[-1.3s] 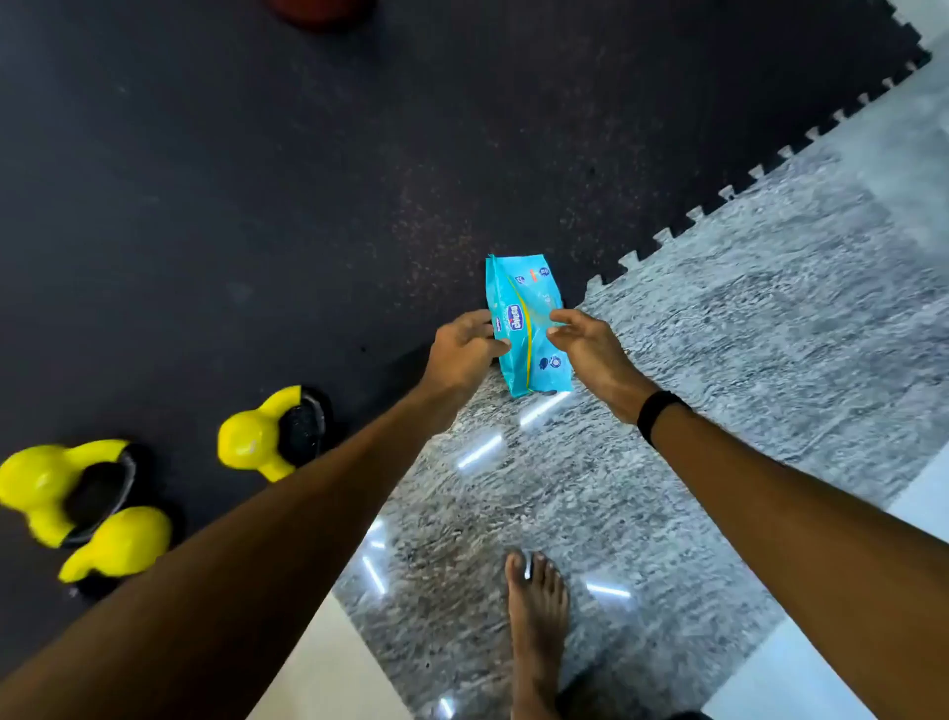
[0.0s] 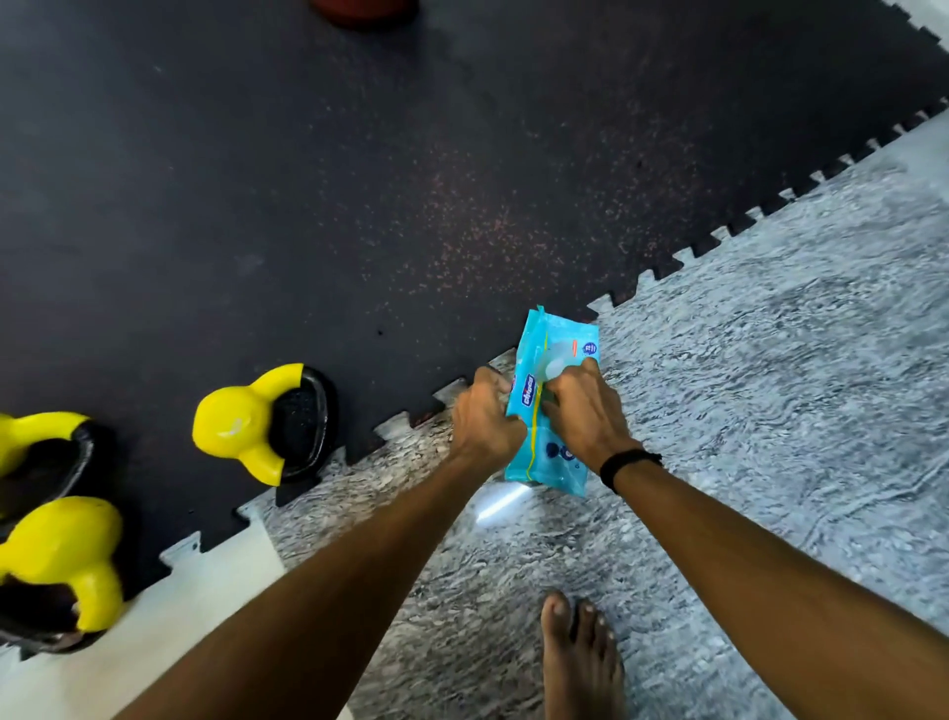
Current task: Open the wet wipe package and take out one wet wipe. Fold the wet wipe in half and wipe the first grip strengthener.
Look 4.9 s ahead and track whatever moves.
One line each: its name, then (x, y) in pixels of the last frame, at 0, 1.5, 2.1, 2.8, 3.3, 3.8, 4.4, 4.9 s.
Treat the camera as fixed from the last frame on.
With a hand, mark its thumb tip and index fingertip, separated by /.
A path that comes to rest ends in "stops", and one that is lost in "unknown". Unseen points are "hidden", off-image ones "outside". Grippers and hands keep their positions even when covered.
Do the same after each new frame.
turquoise wet wipe package: (553, 401) (562, 405) (562, 403) (561, 405) (565, 403) (568, 424) stops
white wet wipe: hidden hidden hidden (570, 366) (580, 388) (567, 387) (352, 362) hidden
left hand: (516, 419)/(508, 394) (556, 429)/(548, 402) (560, 434)/(561, 383) (562, 434)/(557, 375) (589, 425)/(565, 373) (536, 370)/(535, 357) (342, 280)/(363, 355) unknown
right hand: (552, 394)/(553, 398) (583, 383)/(585, 385) (572, 400)/(576, 405) (571, 389)/(581, 393) (582, 358)/(594, 385) (537, 378)/(531, 372) (307, 254)/(394, 305) unknown

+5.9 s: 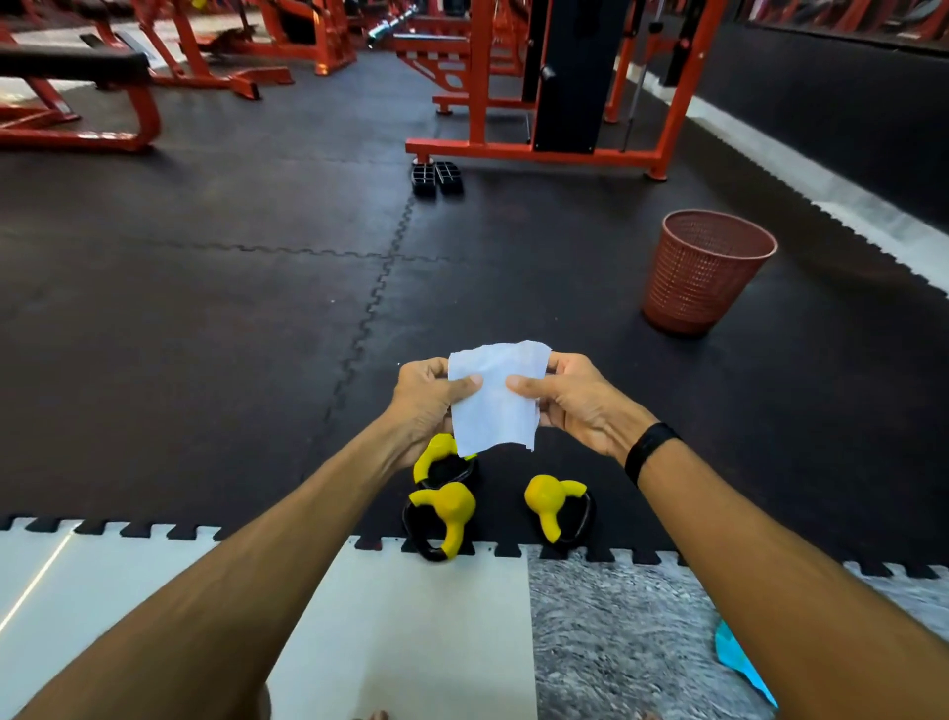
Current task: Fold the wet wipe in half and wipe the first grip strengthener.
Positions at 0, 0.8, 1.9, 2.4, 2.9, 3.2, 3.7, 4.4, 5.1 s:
white wet wipe: (497, 395) (489, 387) (488, 392) (485, 400) (481, 424) (494, 406) (492, 402) (453, 492) (457, 504)
left hand: (483, 384)/(475, 379) (456, 381)/(455, 371) (462, 378)/(454, 383) (452, 370)/(450, 389) (451, 397)/(440, 401) (493, 402)/(482, 402) (457, 405)/(475, 397) (403, 519)/(408, 521) (423, 491)/(411, 508)
right hand: (508, 384)/(504, 367) (503, 379)/(516, 357) (491, 381)/(506, 385) (483, 385)/(508, 385) (491, 410)/(503, 414) (501, 391)/(494, 394) (492, 388)/(484, 390) (457, 478)/(454, 482) (468, 489)/(465, 492)

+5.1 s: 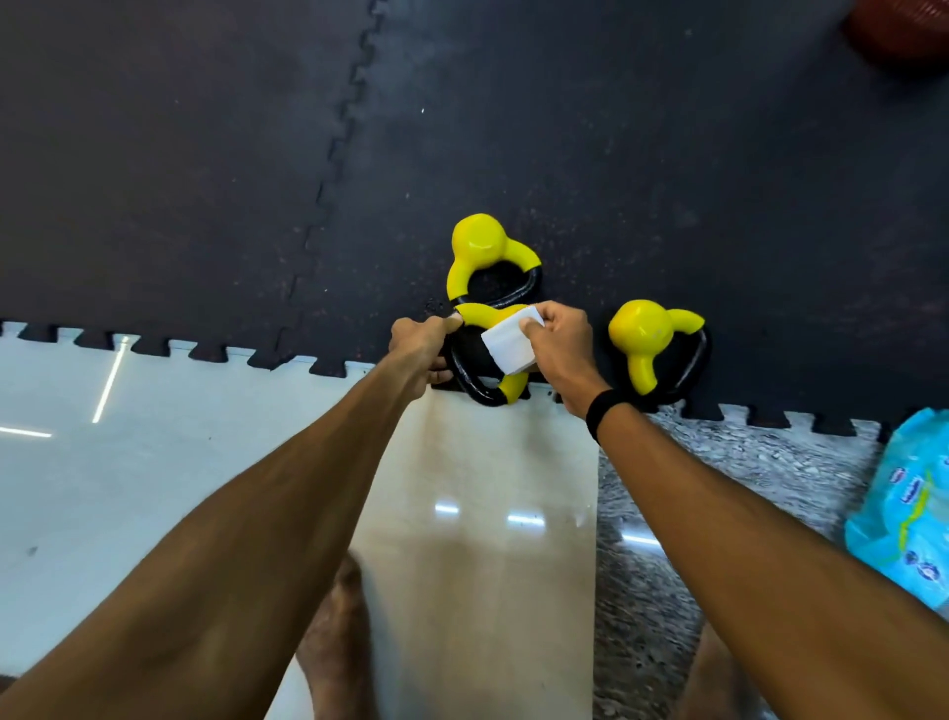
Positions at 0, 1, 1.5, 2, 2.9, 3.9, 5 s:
white wet wipe: (512, 341) (561, 367) (606, 362) (601, 330) (614, 297) (595, 306) (619, 310)
yellow kettlebell with black handle: (491, 350) (538, 384) (563, 374) (567, 347) (579, 347) (573, 347) (589, 339)
left hand: (462, 317)/(444, 337) (534, 385)/(522, 406) (547, 367)/(550, 357) (547, 339)/(561, 304) (569, 333)/(586, 249) (555, 332)/(560, 246) (573, 331)/(590, 298)
right hand: (530, 321)/(525, 324) (574, 356)/(563, 358) (618, 354)/(601, 348) (599, 342)/(599, 319) (627, 311)/(611, 285) (609, 326)/(587, 296) (617, 336)/(601, 322)

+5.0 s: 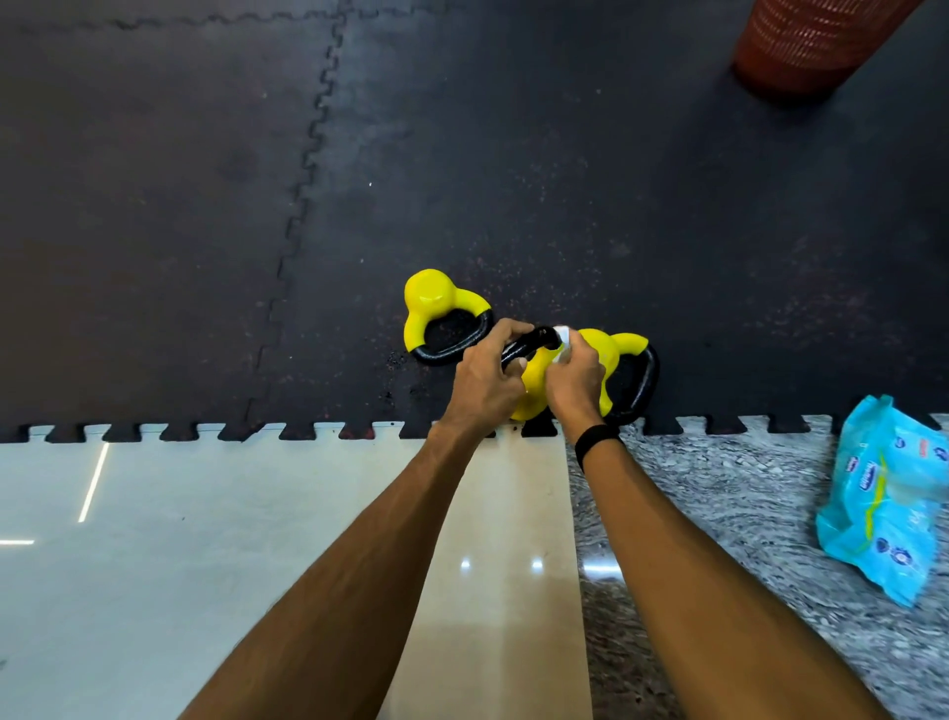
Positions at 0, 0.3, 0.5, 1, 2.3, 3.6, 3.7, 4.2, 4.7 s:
white wet wipe: (562, 340) (544, 331) (537, 331) (550, 342) (543, 334) (523, 349) (550, 351) (556, 352) (564, 352)
yellow kettlebell with black handle: (532, 371) (522, 362) (517, 355) (532, 367) (526, 379) (529, 393) (543, 390) stops
left hand: (520, 365)/(530, 333) (515, 355)/(517, 322) (510, 353)/(509, 319) (533, 355)/(532, 321) (536, 369)/(519, 381) (516, 391)/(510, 390) (535, 394)/(523, 394) (553, 414)/(543, 405) (535, 391)/(519, 392)
right hand: (564, 364)/(547, 354) (543, 356)/(545, 324) (527, 364)/(530, 335) (542, 350)/(555, 335) (549, 335)/(550, 334) (539, 336)/(542, 345) (560, 340)/(568, 353) (564, 378)/(572, 378) (569, 337)/(569, 341)

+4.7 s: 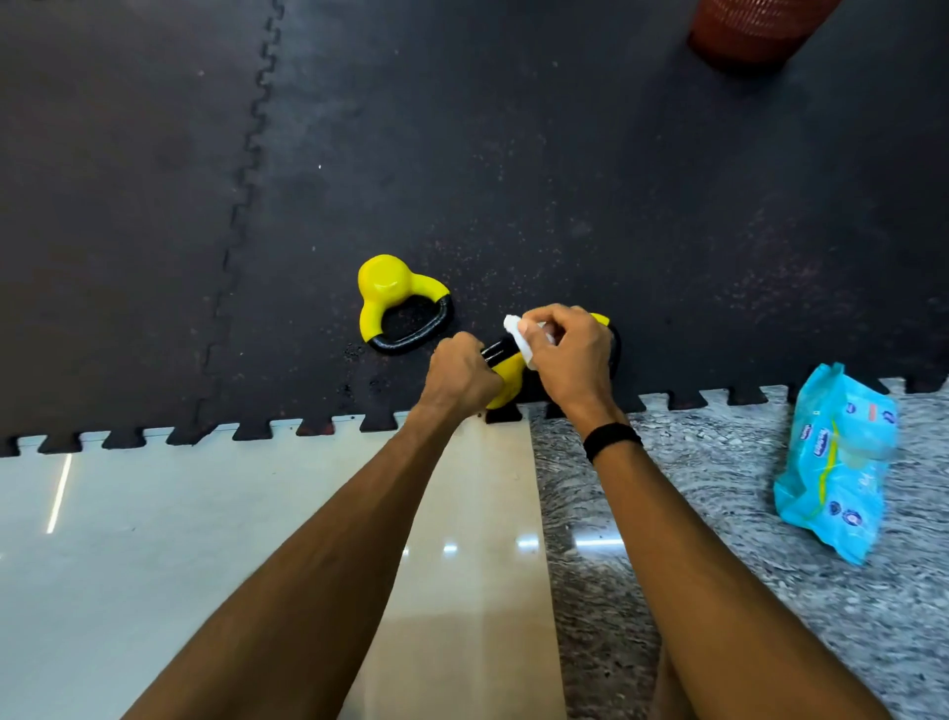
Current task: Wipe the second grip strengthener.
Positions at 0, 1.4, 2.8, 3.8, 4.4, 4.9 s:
white wet wipe: (520, 336) (420, 389) (509, 336) (396, 361) (407, 423) (424, 430)
yellow kettlebell with black handle: (506, 373) (450, 357) (477, 352) (441, 362) (426, 378) (429, 384)
left hand: (495, 376)/(478, 379) (362, 322)/(439, 341) (448, 319)/(456, 345) (445, 416)/(405, 376) (392, 439)/(404, 416) (372, 404)/(401, 412)
right hand: (525, 320)/(526, 324) (426, 397)/(429, 391) (513, 349)/(514, 338) (398, 371)/(404, 367) (434, 435)/(424, 430) (448, 439)/(442, 438)

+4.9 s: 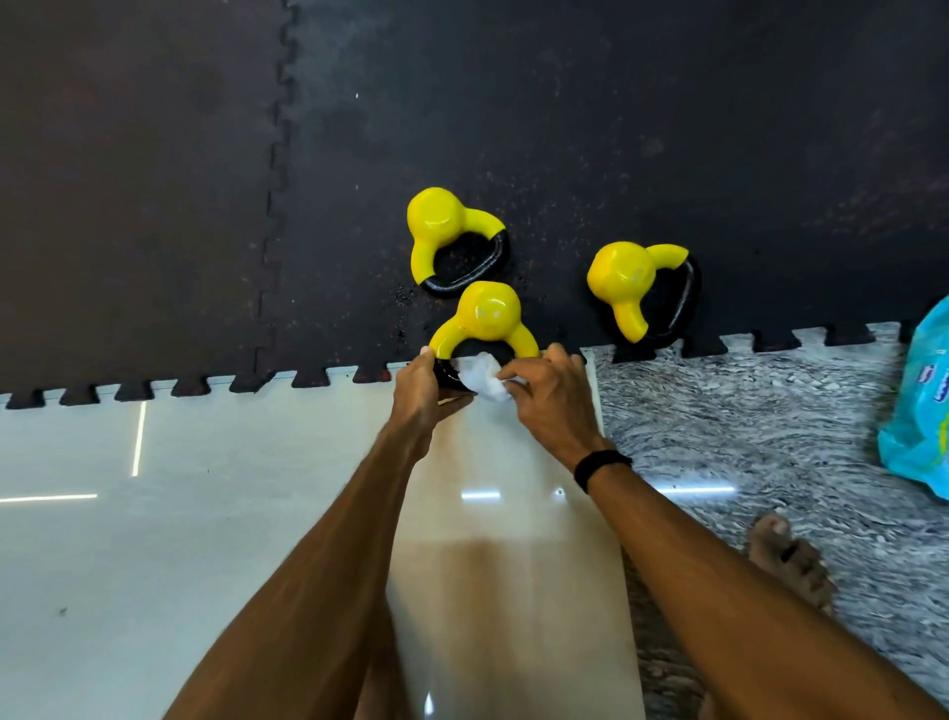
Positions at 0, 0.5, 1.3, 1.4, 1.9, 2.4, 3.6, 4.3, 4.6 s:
white wet wipe: (483, 376) (484, 379) (505, 368) (505, 367) (517, 337) (525, 320) (527, 308) (547, 371) (534, 346)
yellow kettlebell with black handle: (486, 328) (485, 328) (487, 329) (487, 329) (484, 330) (481, 326) (485, 311) (523, 430) (513, 411)
left hand: (428, 351)/(457, 359) (427, 352)/(456, 357) (434, 352)/(452, 355) (434, 351)/(452, 354) (433, 352)/(450, 357) (429, 352)/(443, 359) (469, 350)/(465, 347) (489, 439)/(499, 451) (465, 407)/(495, 429)
right hand: (510, 385)/(503, 384) (514, 387)/(505, 388) (543, 374)/(535, 373) (539, 365)/(533, 363) (545, 340)/(537, 338) (553, 339)/(537, 329) (534, 323)/(534, 312) (536, 376)/(535, 374) (525, 343)/(524, 334)

